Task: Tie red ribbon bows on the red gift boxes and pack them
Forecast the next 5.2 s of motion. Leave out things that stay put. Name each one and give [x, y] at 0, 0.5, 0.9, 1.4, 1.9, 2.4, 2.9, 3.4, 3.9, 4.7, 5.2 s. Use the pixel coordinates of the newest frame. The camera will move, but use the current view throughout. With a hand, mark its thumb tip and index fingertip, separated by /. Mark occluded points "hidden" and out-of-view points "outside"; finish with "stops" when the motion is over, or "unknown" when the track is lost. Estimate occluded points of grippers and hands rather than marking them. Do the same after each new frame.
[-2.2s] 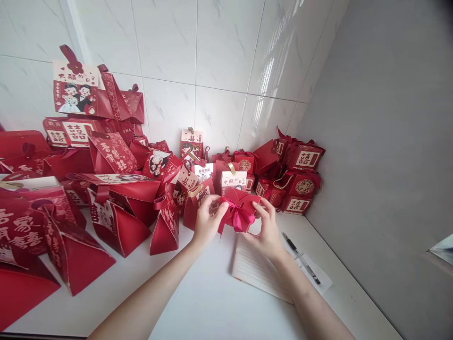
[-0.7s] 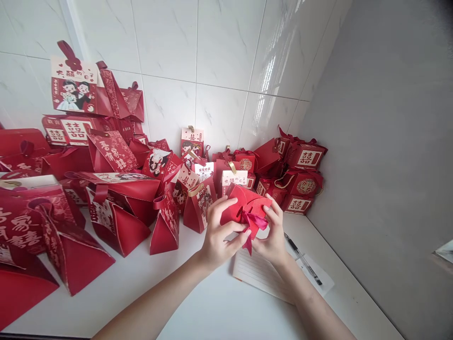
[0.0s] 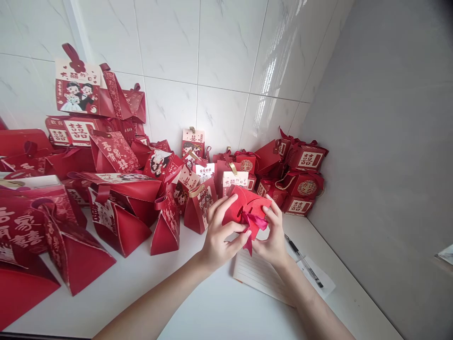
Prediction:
right hand: [246, 229]/[262, 207] [245, 230]/[262, 207] [245, 230]/[261, 207] [247, 230]/[263, 209] [247, 232]/[266, 211] [249, 232]/[268, 212] [248, 232]/[267, 212] [248, 232]/[265, 211] [248, 232]/[264, 211] [248, 235]/[268, 215] [249, 235]/[268, 216]

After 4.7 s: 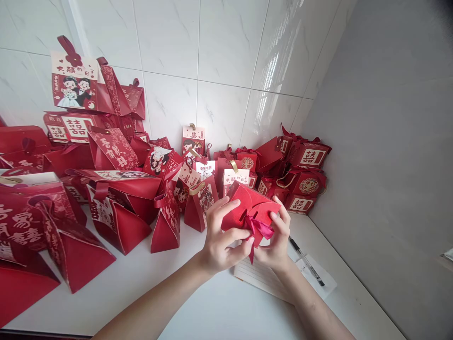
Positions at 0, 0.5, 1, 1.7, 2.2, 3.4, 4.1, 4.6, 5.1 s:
left hand: [248, 234]/[249, 236] [246, 233]/[247, 236] [246, 233]/[246, 236] [246, 233]/[246, 236] [245, 233]/[245, 236] [225, 201]/[226, 207] [224, 202]/[224, 208] [230, 209]/[228, 216] [260, 243]/[257, 243]
right hand: [249, 233]/[270, 213] [250, 234]/[270, 214] [250, 232]/[270, 213] [249, 233]/[270, 212] [249, 233]/[271, 213] [248, 230]/[263, 204] [248, 230]/[263, 204] [247, 229]/[261, 204] [253, 244]/[274, 215]

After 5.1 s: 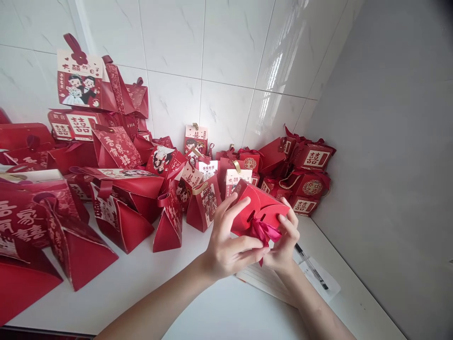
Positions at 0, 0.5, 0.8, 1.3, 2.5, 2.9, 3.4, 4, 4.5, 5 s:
red gift box with pink-red satin bow: [258, 215] [260, 215] [262, 213] [262, 203] [255, 208] stops
left hand: [264, 245]/[261, 244] [263, 246]/[260, 249] [224, 198]/[223, 204] [246, 212]/[242, 197] [244, 222]/[246, 224] [249, 228]/[252, 230] [249, 228]/[252, 231] [248, 226]/[251, 230] [248, 228]/[252, 233] [246, 224]/[249, 226]
right hand: [257, 246]/[279, 217] [254, 240]/[280, 219] [259, 235]/[281, 206] [273, 203]/[259, 204] [255, 225]/[271, 211] [254, 226]/[272, 214] [253, 228]/[272, 213] [253, 227]/[273, 212] [257, 228]/[277, 215] [256, 227]/[277, 214]

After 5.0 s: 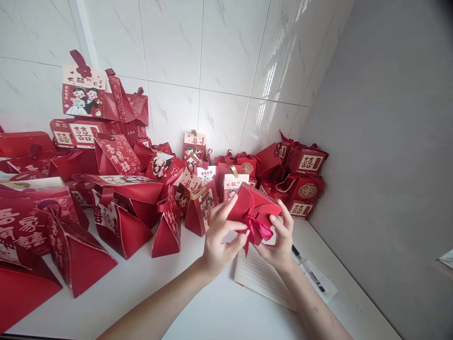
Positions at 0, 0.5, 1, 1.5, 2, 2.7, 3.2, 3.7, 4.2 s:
red gift box with pink-red satin bow: [253, 213] [251, 211] [252, 211] [248, 213] [251, 219] hidden hidden hidden outside
left hand: [243, 227]/[245, 229] [231, 211]/[232, 207] [234, 209]/[235, 209] [210, 200]/[219, 199] [240, 228]/[239, 231] unknown
right hand: [253, 231]/[271, 217] [265, 208]/[255, 210] [266, 206]/[254, 209] [246, 234]/[264, 211] [246, 237]/[267, 219] unknown

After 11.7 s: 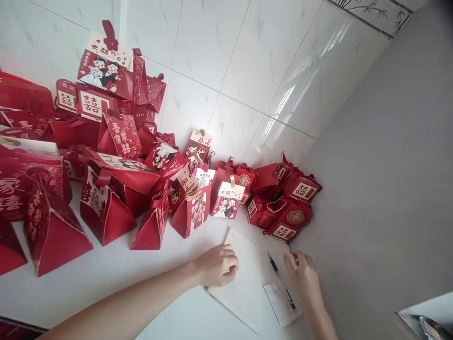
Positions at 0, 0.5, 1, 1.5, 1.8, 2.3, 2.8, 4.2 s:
red double-happiness gift box with ribbon and cord handle: [302, 188] [301, 189] [299, 184] [251, 231] [227, 246] [237, 235] [224, 247] [230, 248]
left hand: [234, 266]/[234, 273] [233, 269]/[236, 276] [231, 270]/[235, 274] [222, 229]/[226, 224] [214, 215]/[220, 218] [223, 220]/[226, 219] [220, 217]/[223, 215] [254, 298]/[264, 301]
right hand: [285, 253]/[287, 254] [288, 199]/[308, 193] [291, 182]/[308, 181] [262, 239]/[275, 213] [231, 263]/[245, 226] [229, 255]/[257, 229] [246, 247]/[245, 248] [276, 253]/[275, 250]

